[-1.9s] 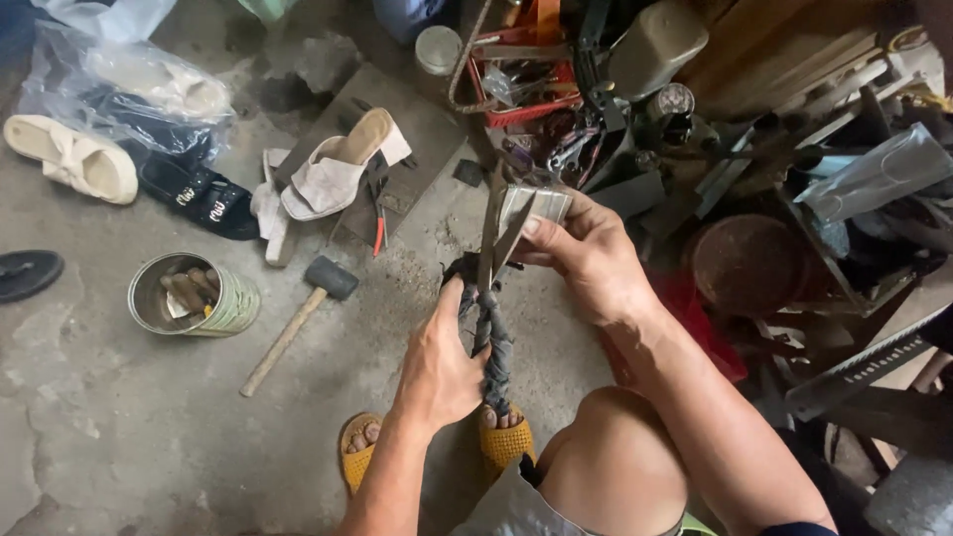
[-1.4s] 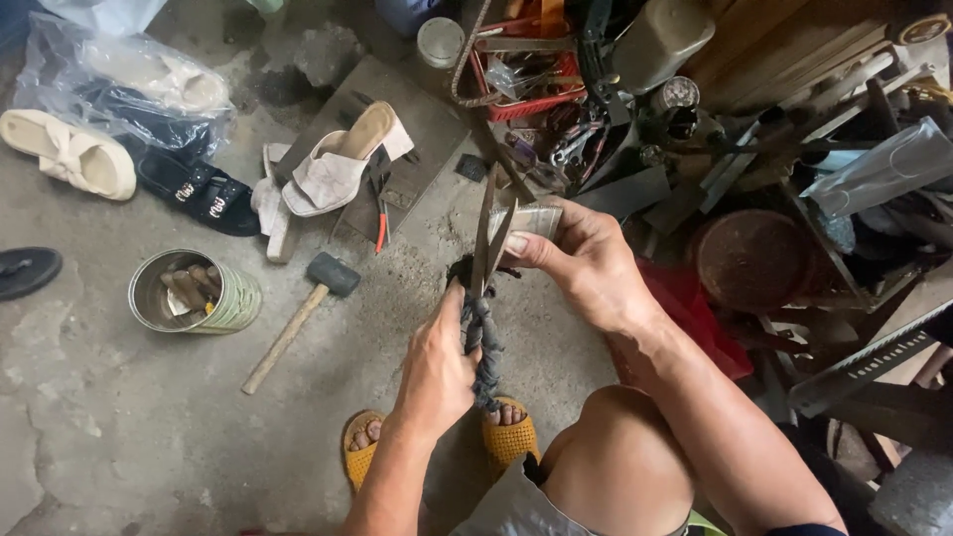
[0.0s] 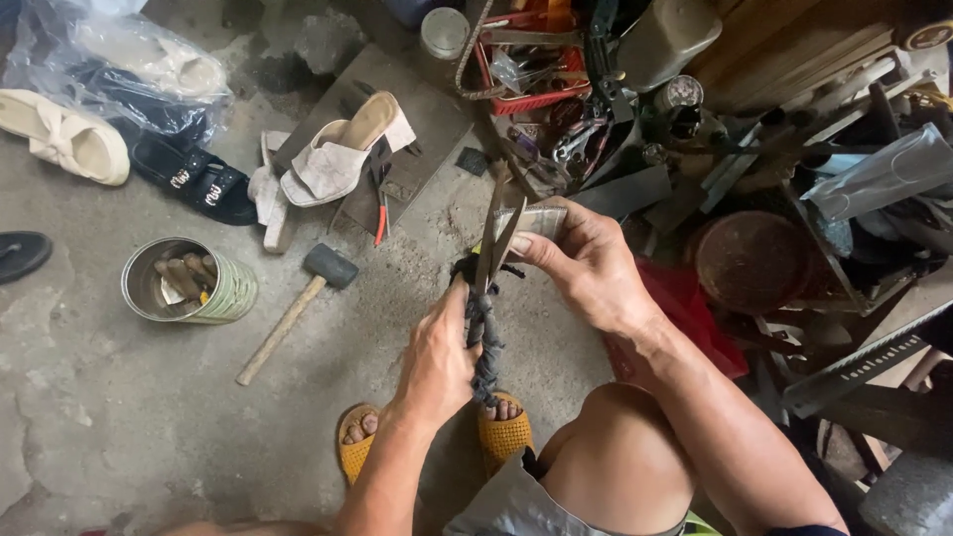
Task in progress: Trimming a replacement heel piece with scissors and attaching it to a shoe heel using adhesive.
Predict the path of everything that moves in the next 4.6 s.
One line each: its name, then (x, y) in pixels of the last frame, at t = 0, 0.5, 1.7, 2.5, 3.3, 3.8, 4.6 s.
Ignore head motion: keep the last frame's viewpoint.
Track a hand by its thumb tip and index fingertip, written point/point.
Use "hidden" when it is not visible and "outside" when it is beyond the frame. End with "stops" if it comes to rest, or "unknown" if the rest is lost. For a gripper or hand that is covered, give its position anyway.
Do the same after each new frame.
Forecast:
large scissors with cloth-wrapped handles: (481, 286) (485, 286) (482, 291) (485, 292) (426, 264) (491, 283) (486, 289)
grey rubber heel piece: (533, 226) (540, 226) (536, 235) (532, 239) (554, 214) (544, 211) (528, 230)
left hand: (475, 350)/(469, 280) (497, 342)/(478, 273) (486, 336)/(473, 271) (490, 335)/(479, 283) (468, 304)/(453, 280) (494, 334)/(471, 276) (492, 339)/(482, 291)
right hand: (501, 239)/(507, 233) (512, 236)/(513, 232) (510, 245)/(512, 243) (504, 249)/(502, 242) (546, 210)/(545, 211) (528, 216)/(530, 213) (497, 244)/(497, 240)

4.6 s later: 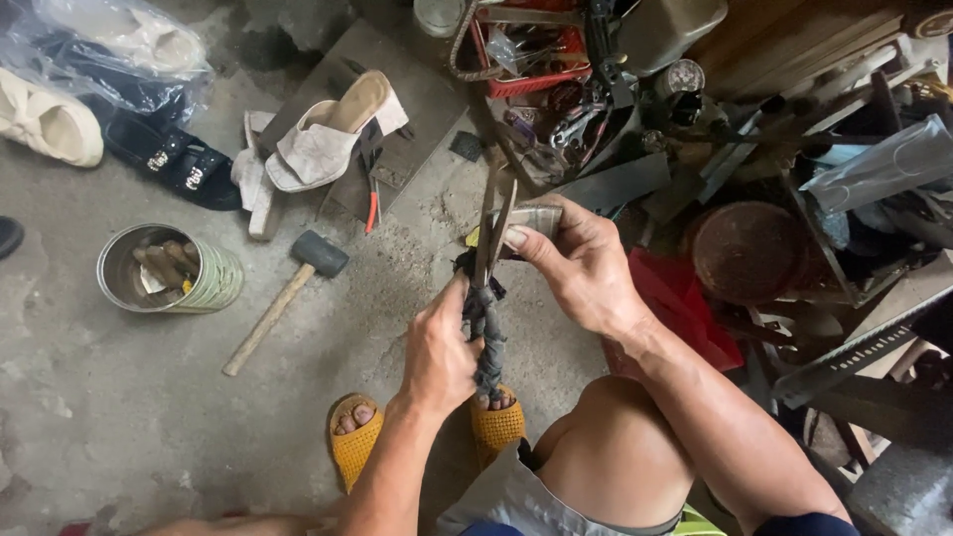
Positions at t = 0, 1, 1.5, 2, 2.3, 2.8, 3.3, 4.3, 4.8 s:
large scissors with cloth-wrapped handles: (482, 280) (486, 287) (495, 279) (509, 301) (493, 307) (505, 307) (525, 305) (518, 303) (509, 304)
grey rubber heel piece: (530, 222) (522, 231) (543, 219) (553, 254) (534, 261) (549, 268) (565, 259) (558, 264) (546, 266)
left hand: (488, 331)/(479, 283) (505, 319)/(485, 273) (511, 316)/(492, 289) (506, 357)/(492, 295) (507, 366)/(490, 319) (517, 358)/(504, 320) (532, 352)/(521, 324) (522, 360)/(512, 321) (515, 363)/(504, 333)
right hand: (498, 236)/(498, 231) (494, 246)/(488, 232) (508, 238)/(506, 221) (539, 260)/(537, 267) (518, 267)/(516, 274) (531, 267)/(525, 272) (549, 266)/(540, 266) (541, 271)/(533, 273) (532, 273)/(524, 267)

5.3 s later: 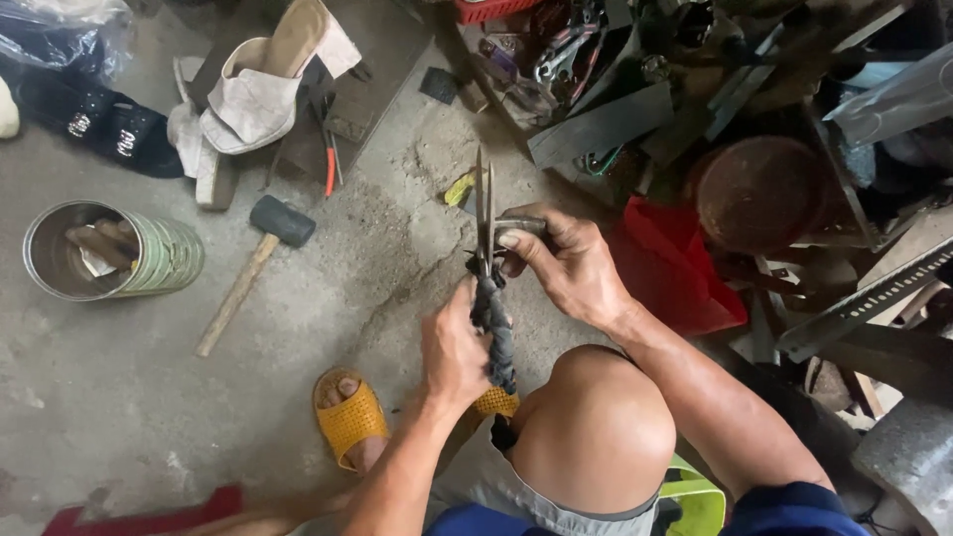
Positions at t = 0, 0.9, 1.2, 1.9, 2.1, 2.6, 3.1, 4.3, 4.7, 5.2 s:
large scissors with cloth-wrapped handles: (485, 268) (459, 293) (446, 287) (426, 279) (424, 296) stops
grey rubber heel piece: (520, 225) (486, 276) (508, 244) (521, 206) (490, 182) (383, 100) (349, 140) (380, 239) (403, 260) (413, 267)
pale pink block-heel mule: (274, 82) (274, 82) (274, 82) (274, 82) (274, 82) (240, 30) (224, 224) (184, 363) (191, 381) (184, 385)
left hand: (506, 323)/(489, 297) (472, 335)/(473, 332) (459, 328)/(450, 311) (424, 267)/(405, 246) (349, 126)/(303, 57) (261, 55)/outside (285, 307)/(83, 159) (309, 441)/(342, 421) (351, 509)/(380, 462) outside/(408, 472)
right hand: (504, 236)/(494, 226) (481, 274)/(476, 269) (502, 240)/(501, 244) (516, 204)/(517, 202) (487, 189)/(476, 175) (399, 112)/(373, 94) (406, 181)/(317, 130) (460, 265)/(386, 228) (484, 284)/(412, 256) (490, 287)/(430, 269)

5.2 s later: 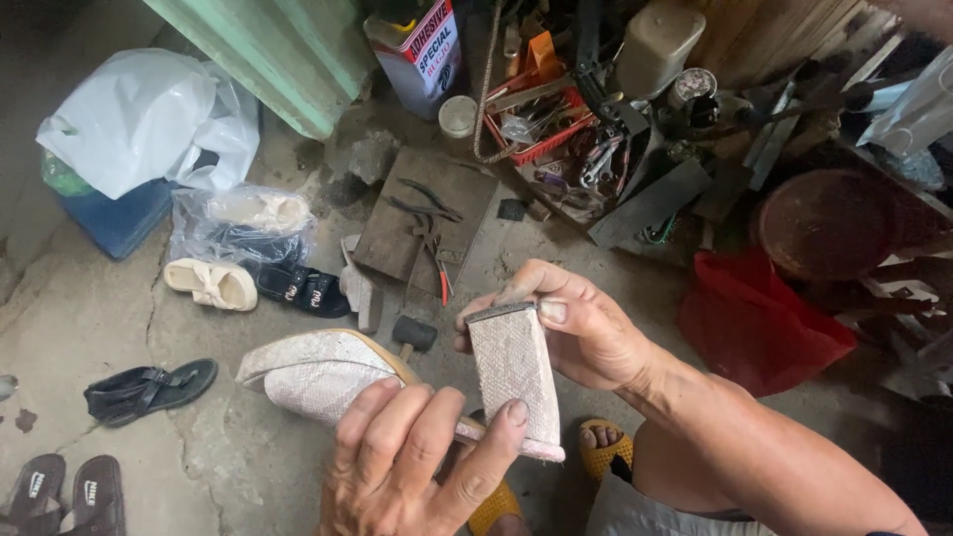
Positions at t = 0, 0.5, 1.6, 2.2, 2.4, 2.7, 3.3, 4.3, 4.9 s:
grey rubber heel piece: (500, 310) (496, 308) (482, 330) (485, 329) (480, 300) (466, 313) (455, 276) (485, 278) (478, 283)
pale pink block-heel mule: (399, 384) (394, 383) (402, 371) (409, 369) (424, 370) (382, 379) (362, 332) (364, 253) (472, 266)
left hand: (503, 461)/(513, 408) (487, 431)/(511, 405) (426, 416)/(359, 315) (440, 422)/(359, 323) (452, 425)/(382, 349) outside/(446, 405) (441, 368)/(456, 354) (439, 381)/(409, 348) (444, 382)/(376, 317)
right hand: (544, 311)/(511, 312) (541, 310)/(512, 309) (499, 305)/(450, 308) (498, 314)/(455, 302) (506, 322)/(471, 298) (517, 330)/(485, 308) (502, 428)/(478, 266) (519, 334)/(510, 289) (526, 322)/(513, 282)

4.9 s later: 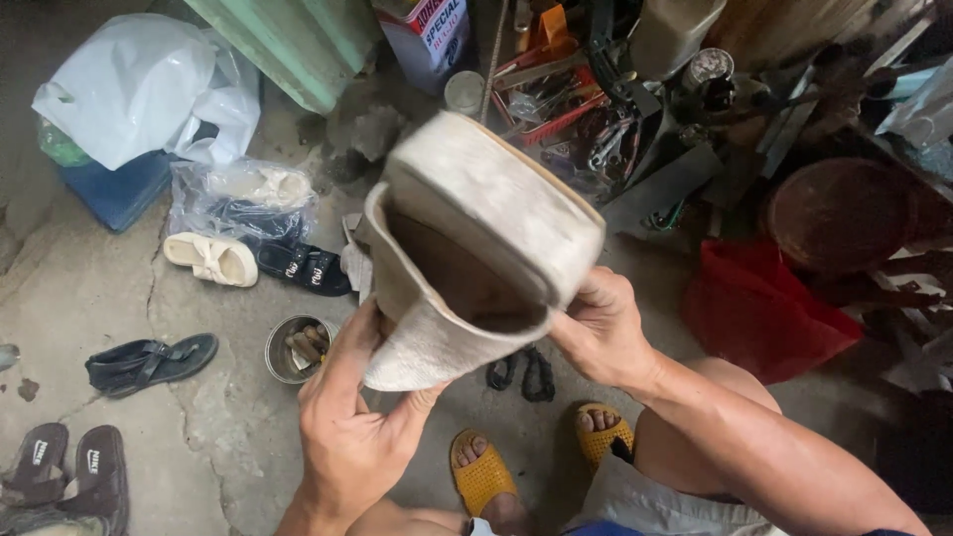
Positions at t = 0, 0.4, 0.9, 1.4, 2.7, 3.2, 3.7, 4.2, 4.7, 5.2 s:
grey rubber heel piece: (480, 272) (475, 275) (470, 278) (462, 268) (465, 296) (462, 314) (475, 293) (470, 258) (492, 240) (476, 302)
pale pink block-heel mule: (474, 253) (456, 243) (369, 217) (362, 240) (397, 311) (389, 329) (412, 330) (398, 308) (432, 312) (465, 377)
left hand: (442, 372)/(374, 304) (444, 373)/(371, 299) (406, 338)/(402, 314) (372, 313)/(403, 304) (385, 343)/(351, 299) (385, 370)/(344, 329) (419, 357)/(346, 343) (431, 359)/(376, 354) (497, 408)/(446, 374) (485, 448)/(437, 297)
right hand: (527, 313)/(516, 272) (522, 309)/(504, 275) (504, 299)/(475, 279) (475, 372)/(460, 252) (506, 302)/(455, 277) (484, 332)/(461, 287) (494, 303)/(459, 272) (491, 392)/(463, 268) (491, 393)/(507, 251) (525, 434)/(490, 295)

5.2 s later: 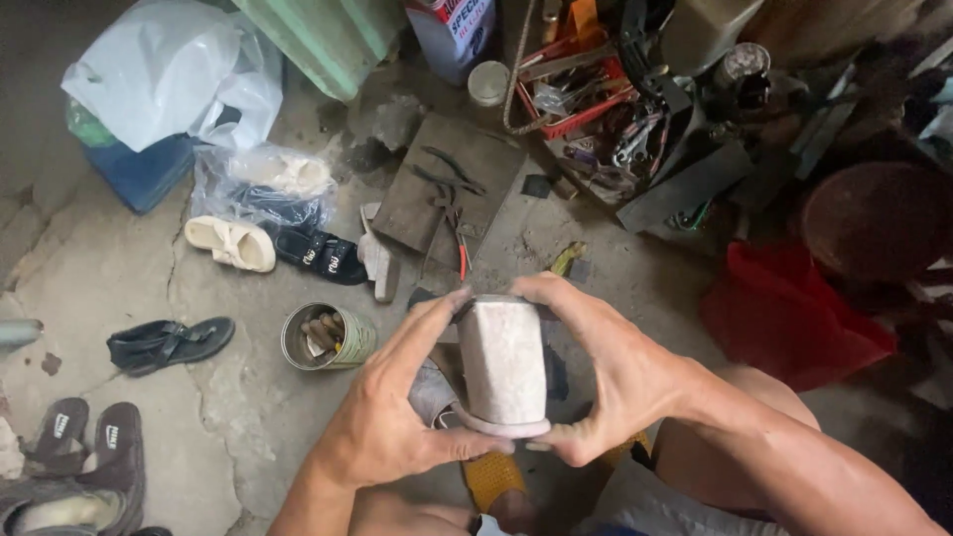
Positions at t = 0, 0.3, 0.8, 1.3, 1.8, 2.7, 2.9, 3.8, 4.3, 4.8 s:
grey rubber heel piece: (499, 299) (482, 279) (510, 303) (472, 277) (474, 317) hidden hidden (529, 203) (554, 184) (543, 203)
pale pink block-heel mule: (484, 375) (448, 367) (452, 375) (449, 367) (469, 371) (403, 187) (411, 195) (578, 99) (606, 89) (603, 95)
red-handled pliers: (459, 246) (459, 246) (459, 246) (459, 246) (459, 246) hidden hidden (462, 239) (432, 245) (432, 245)
thin metal tool: hidden hidden hidden hidden (468, 256) hidden hidden hidden (468, 253) (392, 243)
left hand: (503, 448)/(459, 292) (429, 404)/(444, 288) (436, 359)/(465, 359) (447, 421)/(430, 293) (495, 408)/(457, 313) (482, 289)/(477, 236) (489, 298)/(482, 250) (467, 279)/(461, 267) (470, 272)/(465, 273) (393, 270)/(399, 261)
right hand: (543, 435)/(513, 293) (523, 366)/(495, 261) (487, 359)/(481, 259) (513, 378)/(493, 244) (510, 447)/(476, 302) (518, 279)/(495, 220) (504, 308)/(494, 241) (650, 202)/(573, 151) (658, 192)/(596, 132) (658, 217)/(583, 158)

